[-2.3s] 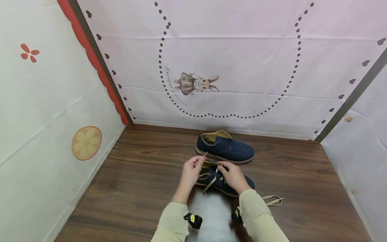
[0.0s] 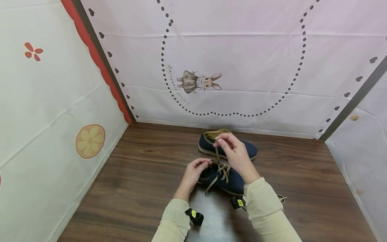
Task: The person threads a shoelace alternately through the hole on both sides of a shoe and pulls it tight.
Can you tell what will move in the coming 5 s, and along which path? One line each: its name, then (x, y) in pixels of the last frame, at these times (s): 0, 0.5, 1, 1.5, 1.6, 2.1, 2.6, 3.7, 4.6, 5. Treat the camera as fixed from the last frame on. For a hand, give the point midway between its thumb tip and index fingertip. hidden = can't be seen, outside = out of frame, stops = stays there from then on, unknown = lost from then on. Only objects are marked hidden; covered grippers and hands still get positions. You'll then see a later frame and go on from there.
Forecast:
navy blue shoe: (224, 182) (224, 181) (225, 179) (212, 175) (210, 174) (211, 161) (204, 149) (220, 149) stops
navy blue shoe: (223, 147) (223, 147) (226, 146) (224, 146) (228, 146) (254, 151) (244, 164) (217, 183) (218, 184) (219, 179)
beige shoelace: (220, 169) (218, 141) stops
beige shoelace: (282, 198) (282, 198) (282, 198) (282, 198) (282, 198) (282, 198) (282, 198) (264, 202) (243, 196) (255, 203)
left hand: (201, 160) (199, 160) (188, 165) (174, 168) (173, 168) (175, 158) (182, 148) (192, 167) (208, 180) (210, 184)
right hand: (209, 140) (212, 150) (233, 147) (229, 152) (232, 152) (254, 154) (247, 162) (268, 189) (239, 176) (222, 184)

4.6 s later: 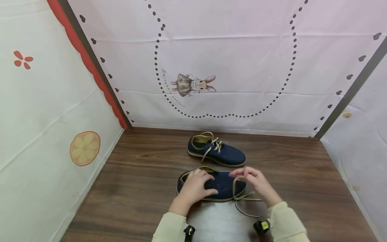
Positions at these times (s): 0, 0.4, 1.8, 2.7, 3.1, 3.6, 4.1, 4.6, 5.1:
beige shoelace: (239, 197) (252, 204) (232, 211) (218, 181) (219, 177) (214, 203) (219, 198) stops
left hand: (206, 182) (207, 186) (208, 184) (210, 185) (210, 184) (210, 180) (212, 170) stops
right hand: (236, 178) (219, 186) (212, 179) (229, 127) (240, 120) (212, 178) (214, 167) (219, 171) (218, 170)

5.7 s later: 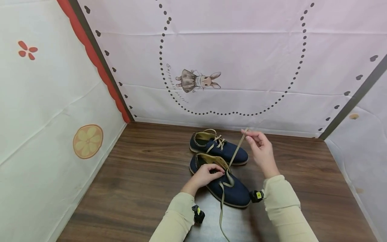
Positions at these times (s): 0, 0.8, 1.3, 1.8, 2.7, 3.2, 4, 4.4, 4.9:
beige shoelace: (227, 180) (226, 174) (224, 180) (226, 183) (224, 178) (220, 185) (220, 187) (220, 182) (221, 180)
left hand: (215, 171) (216, 173) (208, 162) (202, 165) (206, 174) (202, 178) (205, 179) (203, 177) (176, 157)
right hand: (238, 135) (245, 123) (238, 140) (216, 159) (226, 155) (210, 175) (209, 177) (217, 165) (223, 182)

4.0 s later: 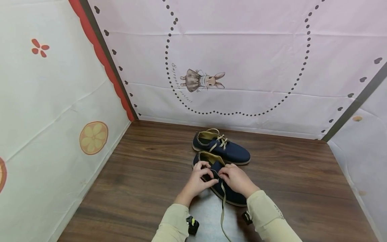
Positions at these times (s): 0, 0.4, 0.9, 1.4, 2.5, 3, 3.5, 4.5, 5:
beige shoelace: (223, 185) (222, 180) (223, 178) (218, 178) (224, 186) (222, 179) (219, 181) stops
left hand: (207, 178) (205, 175) (179, 155) (149, 149) (181, 162) (205, 174) (210, 171) (218, 160) (217, 161)
right hand: (211, 175) (220, 164) (225, 180) (222, 182) (218, 223) (218, 183) (214, 186) (218, 170) (217, 171)

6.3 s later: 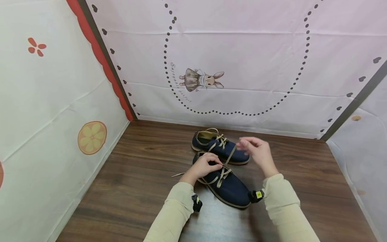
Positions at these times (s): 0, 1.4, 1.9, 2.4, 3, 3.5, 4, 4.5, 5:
beige shoelace: (223, 173) (222, 174) (223, 173) (221, 175) (218, 177) (218, 177) (217, 177) (215, 172) (221, 174)
left hand: (214, 165) (201, 183) (205, 166) (204, 172) (205, 174) (205, 174) (204, 177) (207, 176) (198, 168)
right hand: (231, 140) (224, 149) (216, 155) (212, 165) (209, 168) (209, 169) (208, 170) (208, 170) (220, 175)

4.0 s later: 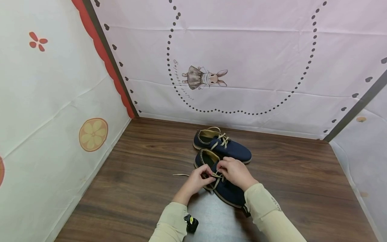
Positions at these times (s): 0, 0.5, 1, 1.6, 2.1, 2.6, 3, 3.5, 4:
left hand: (205, 176) (208, 175) (200, 167) (174, 156) unknown
right hand: (210, 169) (209, 169) (222, 174) (221, 182) (221, 182) (221, 182) (218, 164) (217, 161) (219, 159)

